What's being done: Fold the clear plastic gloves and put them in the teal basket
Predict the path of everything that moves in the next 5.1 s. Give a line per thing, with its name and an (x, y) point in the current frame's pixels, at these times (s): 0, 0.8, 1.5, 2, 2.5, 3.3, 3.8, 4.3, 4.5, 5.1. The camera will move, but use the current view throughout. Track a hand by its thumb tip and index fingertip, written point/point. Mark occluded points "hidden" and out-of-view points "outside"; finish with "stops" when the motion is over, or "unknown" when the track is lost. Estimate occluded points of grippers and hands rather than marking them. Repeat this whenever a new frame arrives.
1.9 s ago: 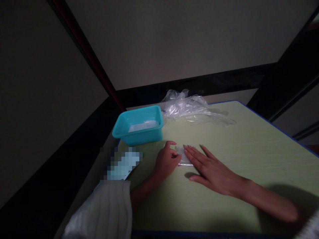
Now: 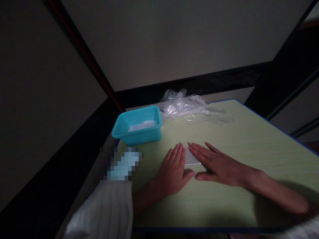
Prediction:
left hand: (196, 173)/(186, 149) (195, 173)/(188, 152) (196, 173)/(188, 151) (194, 172)/(188, 151) (185, 162)/(191, 154) (183, 153)/(182, 159) (184, 153)/(183, 156) (184, 158)/(184, 154) (184, 158)/(184, 153) (183, 157)/(181, 158)
right hand: (196, 179)/(187, 149) (198, 162)/(198, 165) (201, 164)/(201, 167) (198, 160)/(196, 161) (201, 154)/(198, 157) (197, 150)/(203, 145) (193, 157)/(195, 155) (195, 156)/(191, 150) (195, 156)/(188, 149) (192, 159)/(186, 153)

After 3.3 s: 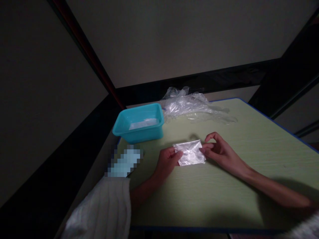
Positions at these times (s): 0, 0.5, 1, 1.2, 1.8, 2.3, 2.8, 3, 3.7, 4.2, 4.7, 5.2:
folded clear plastic glove: (190, 153) (190, 153) (190, 152) (190, 152) (187, 154) (183, 153) (168, 140) (159, 131) (137, 126) (131, 125) (161, 130) (172, 133)
teal plastic basket: (140, 123) (140, 123) (140, 123) (140, 123) (140, 123) (140, 123) (140, 123) (140, 123) (144, 126) (163, 130) (169, 136) (169, 135)
left hand: (186, 152)/(184, 158) (187, 152)/(186, 155) (186, 157)/(186, 153) (186, 157)/(186, 152) (185, 156)/(183, 156) (183, 154)/(181, 157) (166, 140)/(163, 143) (155, 131)/(154, 133) (134, 128)/(133, 128) (129, 125)/(125, 128) (160, 129)/(157, 132) (172, 129)/(171, 131)
right hand: (201, 149)/(206, 144) (196, 156)/(197, 154) (198, 155)/(194, 149) (198, 155)/(191, 148) (195, 158)/(188, 152) (190, 157)/(183, 151) (176, 132)/(178, 134) (166, 121)/(171, 127) (164, 122)/(167, 126) (189, 128)/(197, 133) (197, 137)/(206, 145) (195, 142)/(206, 148)

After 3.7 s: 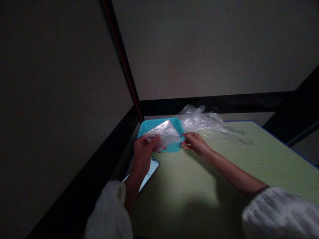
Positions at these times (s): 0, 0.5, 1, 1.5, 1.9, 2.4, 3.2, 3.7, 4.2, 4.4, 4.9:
folded clear plastic glove: (163, 135) (159, 134) (180, 141) (187, 145) (187, 147) (188, 148) (190, 152) (191, 154) (186, 153) stops
teal plastic basket: (161, 135) (179, 141) (184, 147) stops
left hand: (162, 136)/(159, 136) (158, 134)/(153, 135) (180, 140)/(176, 143) (186, 142)/(186, 143) (187, 141)/(185, 140) (185, 142)/(183, 136) (191, 146)/(192, 146) (195, 149)/(190, 148) (189, 140)/(190, 143) stops
right hand: (180, 135)/(183, 138) (203, 143)/(210, 148) (211, 151)/(218, 161) (209, 155)/(218, 163) (210, 155)/(218, 163) (211, 153)/(218, 162) stops

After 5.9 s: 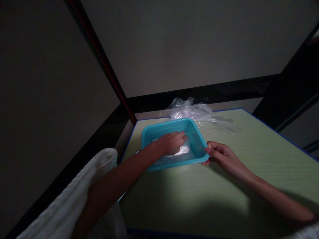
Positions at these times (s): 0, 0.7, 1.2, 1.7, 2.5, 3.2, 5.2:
folded clear plastic glove: (180, 150) (181, 147) (181, 148) (182, 148) (180, 149) (160, 134) (160, 134)
teal plastic basket: (174, 145) (175, 145) (174, 144) (174, 145) (175, 145) (176, 144) (155, 133)
left hand: (179, 146)/(185, 140) (179, 153)/(187, 145) (181, 155)/(188, 146) (182, 158)/(189, 149) (179, 154)/(188, 146) (175, 146)/(181, 137) unknown

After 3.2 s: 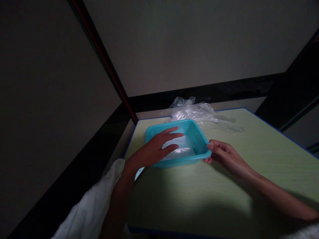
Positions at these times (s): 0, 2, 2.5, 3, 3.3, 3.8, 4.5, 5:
teal plastic basket: (178, 143) (157, 130) stops
unfolded clear plastic glove: (220, 126) (220, 126) (220, 126) (220, 126) (220, 126) (219, 126) (218, 141) (218, 154)

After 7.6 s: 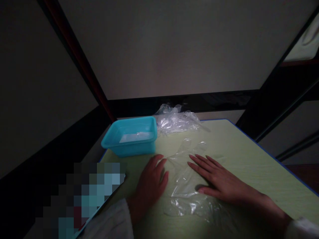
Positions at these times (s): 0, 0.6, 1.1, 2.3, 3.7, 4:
left hand: (164, 171)/(166, 160) (180, 194)/(174, 165) (174, 186)/(171, 161) (184, 206)/(185, 176) (190, 190)/(187, 169) (190, 190)/(187, 169)
right hand: (198, 192)/(187, 164) (202, 185)/(195, 155) (203, 165)/(202, 146) (226, 238)/(189, 172) (199, 165)/(193, 150) (200, 155)/(196, 143)

